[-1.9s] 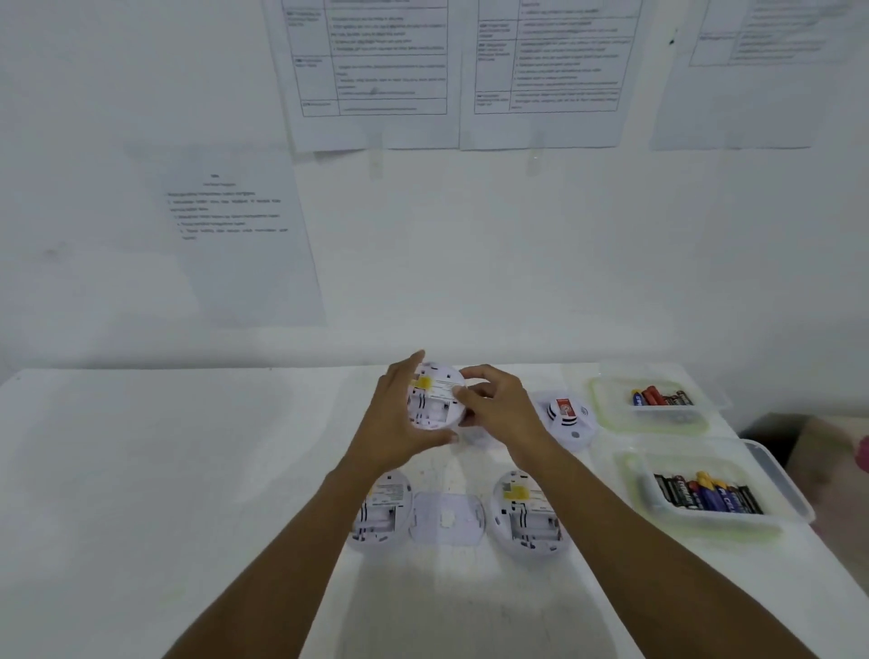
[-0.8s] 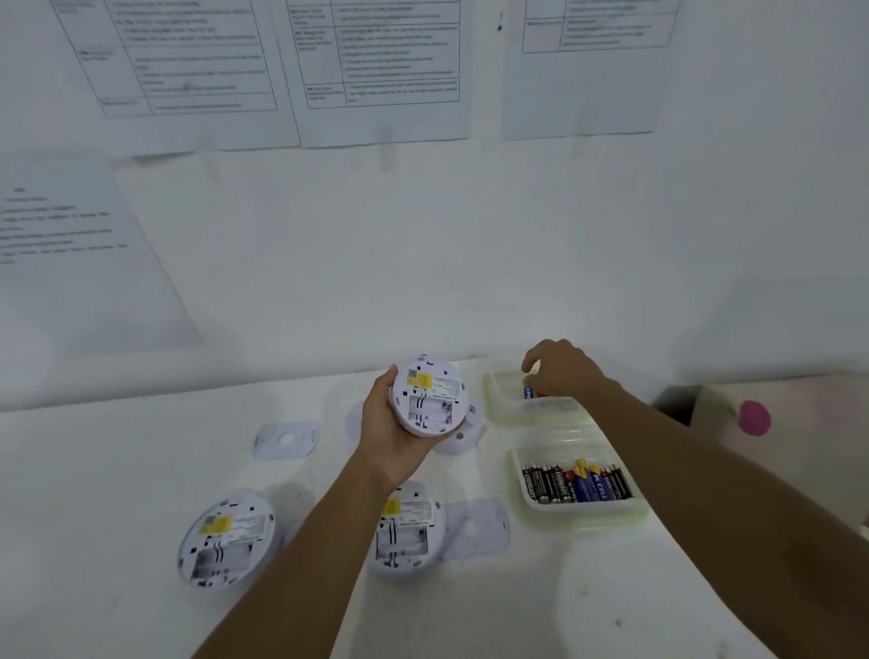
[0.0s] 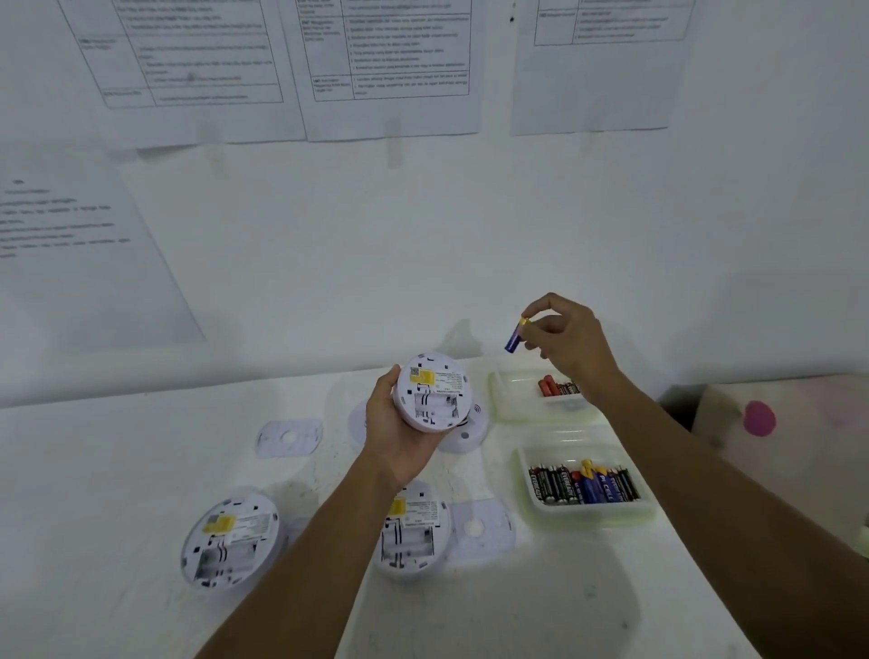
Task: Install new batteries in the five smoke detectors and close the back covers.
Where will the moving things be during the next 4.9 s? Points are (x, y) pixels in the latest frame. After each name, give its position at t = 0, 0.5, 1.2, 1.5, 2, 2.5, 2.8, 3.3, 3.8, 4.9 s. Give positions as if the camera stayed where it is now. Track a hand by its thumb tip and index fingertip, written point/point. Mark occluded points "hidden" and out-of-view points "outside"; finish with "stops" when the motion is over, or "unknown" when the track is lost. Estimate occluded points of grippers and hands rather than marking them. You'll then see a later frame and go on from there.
round white smoke detector: (433, 393) (437, 406) (438, 398) (441, 388) (439, 385) (431, 384) (434, 392) (420, 408) (382, 419) (189, 433)
blue and yellow battery: (516, 336) (448, 423) (442, 420) (444, 409) (441, 405) (435, 404) (440, 412) (414, 428) (382, 448) (196, 455)
black battery: (561, 390) (561, 390) (561, 390) (560, 389) (559, 387) (510, 356) (446, 390) (429, 421) (386, 433) (183, 445)
left hand: (404, 368)/(441, 363) (399, 381)/(445, 377) (400, 372)/(441, 368) (404, 365)/(444, 360) (403, 361)/(443, 359) (397, 361)/(438, 356) (401, 369)/(445, 364) (386, 385)/(435, 382) (340, 394)/(392, 388) (136, 418)/(193, 403)
right hand: (522, 327)/(526, 324) (462, 420)/(470, 421) (496, 444)/(463, 415) (559, 366)/(542, 365) (570, 385)/(556, 379) (513, 348)/(517, 343) (454, 386)/(453, 380) (416, 424)/(428, 390) (364, 435)/(431, 354) (272, 462)/(279, 419)

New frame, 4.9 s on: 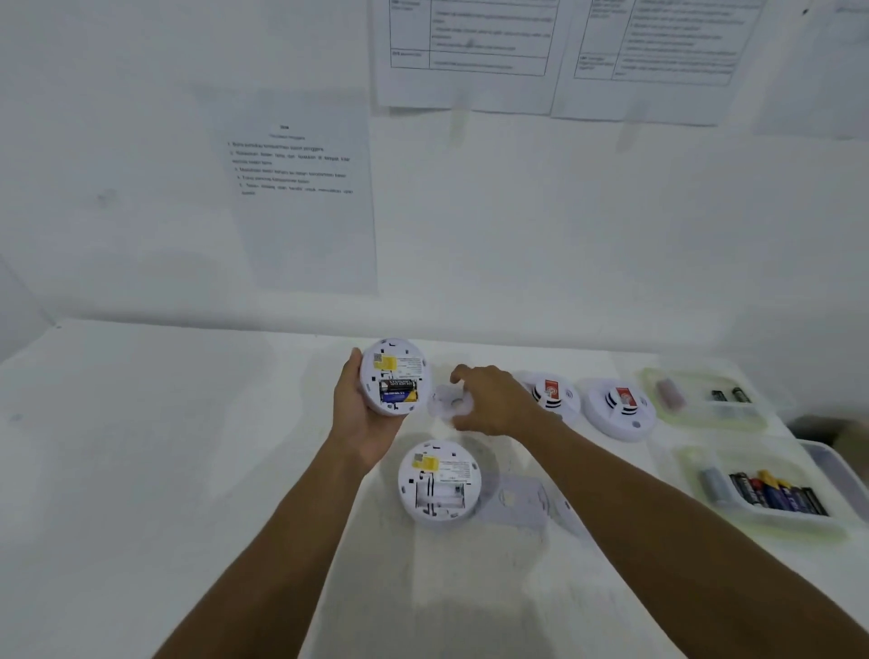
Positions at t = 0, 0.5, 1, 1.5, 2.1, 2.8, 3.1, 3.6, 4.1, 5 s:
round white smoke detector: (395, 376) (423, 372) (495, 393) (516, 399) (529, 406) (451, 382) (444, 395) stops
round white smoke detector: (439, 482) (439, 482) (439, 482) (439, 482) (439, 482) (439, 482) (439, 482) (439, 482) (440, 480) (597, 439)
white plastic back cover: (451, 401) (504, 375) (513, 391) (537, 404) hidden hidden hidden hidden hidden hidden
blue and yellow battery: (398, 397) (428, 392) hidden hidden hidden hidden hidden hidden hidden hidden
black battery: (398, 386) (431, 382) hidden hidden hidden hidden hidden hidden hidden hidden
left hand: (359, 354)/(396, 350) (392, 348)/(428, 344) (471, 370)/(510, 368) (496, 376)/(527, 376) (486, 361)/(537, 362) (458, 420)/(441, 364) (440, 421)/(431, 374) (440, 416)/(425, 378) (431, 456)/(427, 442) (566, 410)/(599, 405)
right hand: (452, 416)/(452, 378) (511, 346)/(496, 347) (494, 394)/(514, 351) (528, 400)/(539, 369) (556, 372)/(556, 362) (470, 411)/(479, 364) (466, 419)/(465, 390) (466, 417)/(473, 382) (471, 441)/(465, 416) (619, 413)/(631, 418)

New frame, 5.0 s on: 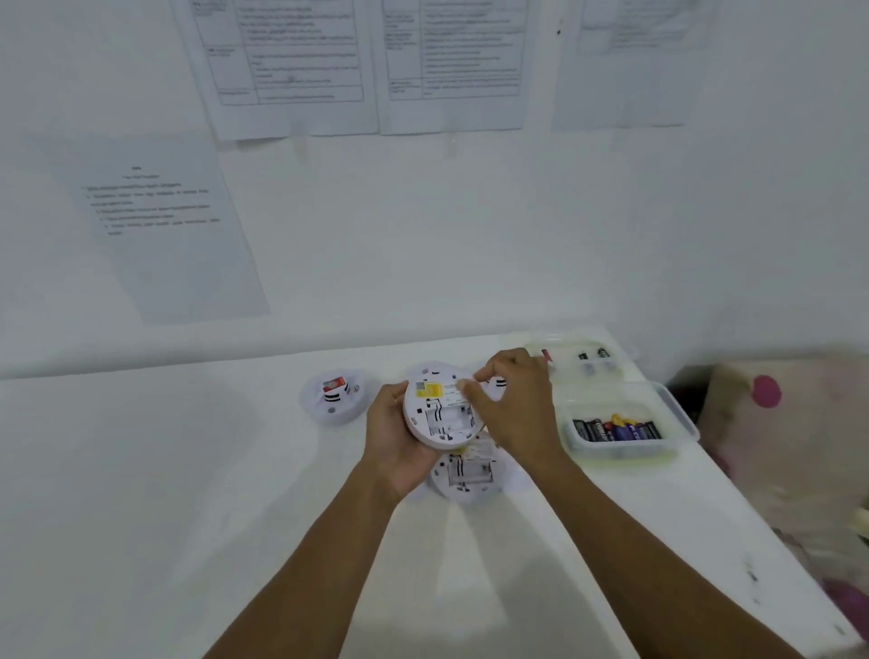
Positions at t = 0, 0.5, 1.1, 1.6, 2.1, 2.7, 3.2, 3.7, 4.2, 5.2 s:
round white smoke detector: (443, 405) (492, 363) (496, 352) (504, 353) (491, 354) (484, 345) (483, 336) (485, 337) (484, 337) (447, 385)
red battery: (547, 356) (547, 356) (546, 355) (550, 320) (493, 371) (482, 370) (478, 365) (480, 367) (479, 366) (443, 414)
red battery: hidden hidden hidden hidden hidden hidden (546, 356) (545, 336) (543, 313) (447, 398)
left hand: (418, 385)/(453, 377) (454, 346)/(492, 349) (462, 339)/(496, 346) (470, 339)/(496, 343) (449, 342)/(482, 341) (444, 332)/(477, 329) (443, 327)/(476, 324) (445, 329)/(478, 325) (444, 326)/(478, 323) (409, 362)/(449, 361)
right hand: (463, 380)/(477, 383) (567, 338)/(563, 337) (551, 357)/(547, 353) (554, 316)/(557, 310) (511, 371)/(507, 361) (525, 382)/(500, 363) (550, 358)/(542, 349) (548, 361)/(544, 355) (553, 304)/(549, 299) (431, 400)/(481, 332)

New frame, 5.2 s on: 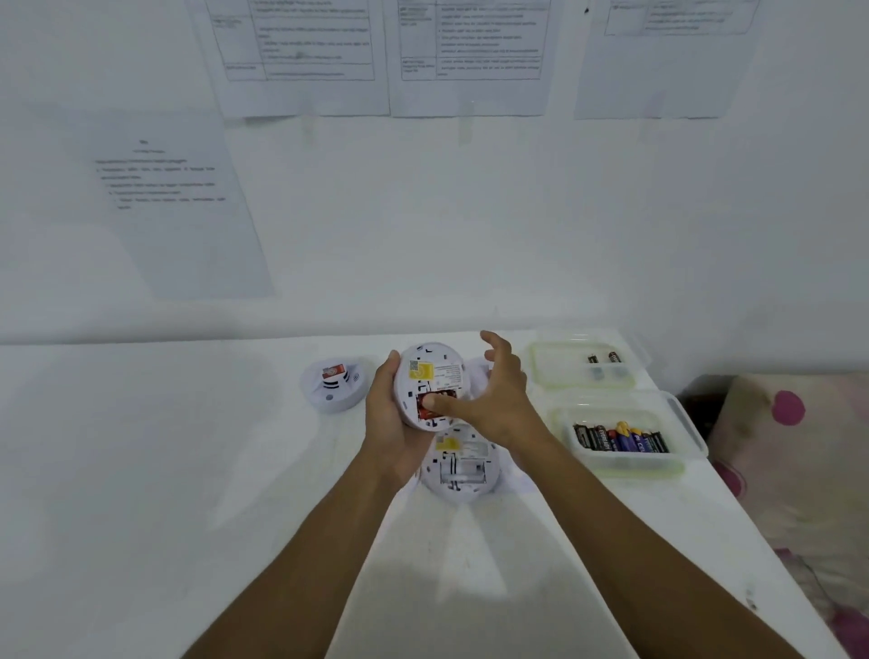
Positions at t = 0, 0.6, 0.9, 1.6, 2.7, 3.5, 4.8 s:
round white smoke detector: (433, 386) (309, 428) (305, 437) (367, 426) (373, 435) (347, 471) (341, 466)
white plastic back cover: hidden (365, 478) (362, 484) (405, 421) (368, 443) hidden hidden
red battery: (433, 413) (310, 451) (302, 462) (368, 453) hidden hidden hidden
red battery: (439, 397) (308, 438) (301, 450) (367, 441) hidden hidden hidden
left hand: (401, 357)/(444, 358) (264, 401)/(310, 392) (256, 415)/(300, 405) (327, 400)/(368, 391) (345, 407)/(387, 400) (337, 516)/(319, 450) (325, 453)/(318, 421)
right hand: (420, 398)/(480, 330) (375, 499)/(370, 443) (372, 498)/(369, 441) (382, 415)/(419, 385) (361, 435)/(386, 406) (361, 467)/(371, 454) (370, 471)/(369, 445)

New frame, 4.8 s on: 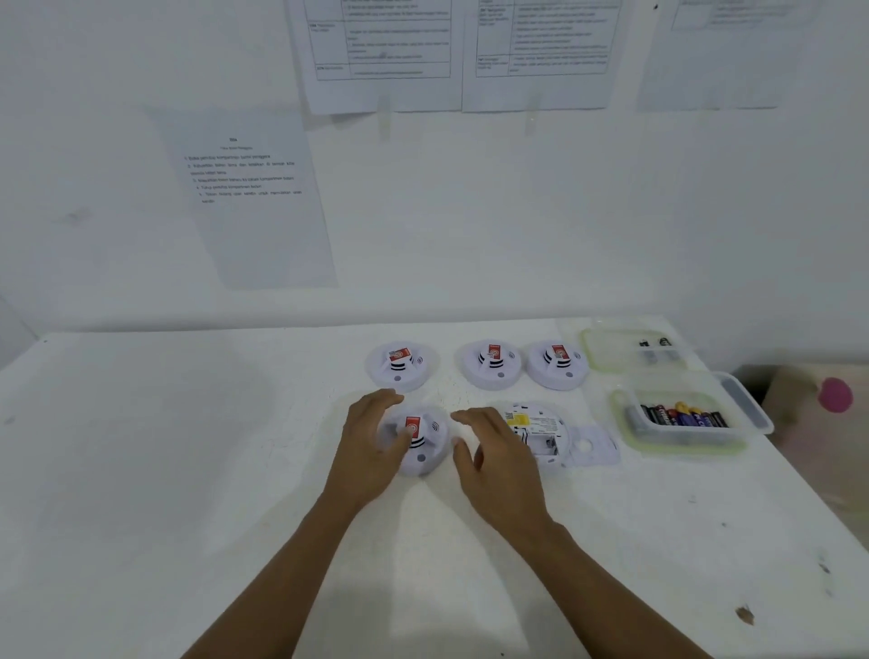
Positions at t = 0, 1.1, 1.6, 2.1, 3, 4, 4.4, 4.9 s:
round white smoke detector: (535, 435) (566, 377) (574, 351) (577, 335) (570, 334) (574, 330) (573, 323) (567, 322)
black battery: (644, 344) (644, 344) (646, 342) (649, 341) (575, 350) (567, 354) (562, 348) (555, 351)
left hand: (410, 424)/(399, 396) (513, 358)/(549, 352) (534, 327)/(563, 334) (541, 317)/(570, 320) (530, 317)/(564, 318) (537, 311)/(562, 316) (535, 306)/(563, 308) (532, 307)/(556, 306)
right hand: (457, 439)/(454, 416) (579, 372)/(584, 350) (620, 328)/(618, 327) (643, 336)/(649, 335) (590, 338)/(590, 341) (591, 360)/(585, 350) (613, 335)/(599, 329) (678, 333)/(665, 333)

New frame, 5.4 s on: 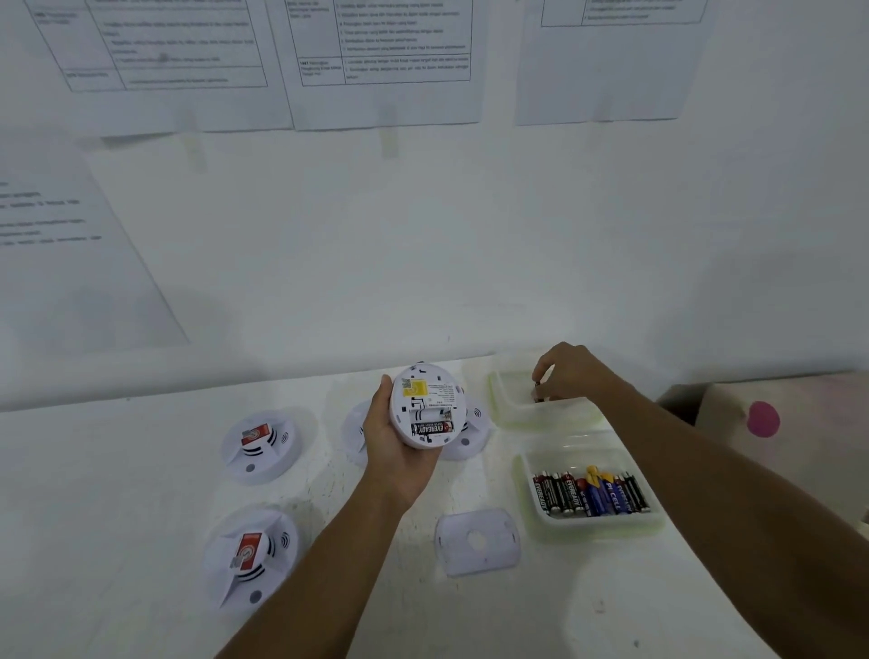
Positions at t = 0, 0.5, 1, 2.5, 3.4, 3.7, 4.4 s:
round white smoke detector: (428, 405) (422, 407) (422, 412) (405, 525) (357, 554) (367, 552) (391, 542)
white plastic back cover: (477, 541) (477, 541) (477, 541) hidden (466, 522) (454, 540) (400, 535)
black battery: (432, 428) (428, 429) (428, 435) (406, 561) (362, 584) (373, 584) hidden
black battery: (542, 397) (532, 396) (465, 390) (410, 546) (357, 580) (367, 580) hidden
left hand: (396, 379)/(436, 371) (390, 381)/(426, 373) (387, 386)/(428, 378) (366, 491)/(417, 473) (316, 522)/(361, 496) (328, 516)/(378, 500) (354, 512)/(404, 491)
right hand: (536, 398)/(539, 387) (528, 398)/(528, 385) (468, 384)/(471, 375) (399, 540)/(435, 471) (475, 509)/(454, 495) (425, 526)/(428, 499) (373, 560)/(401, 495)

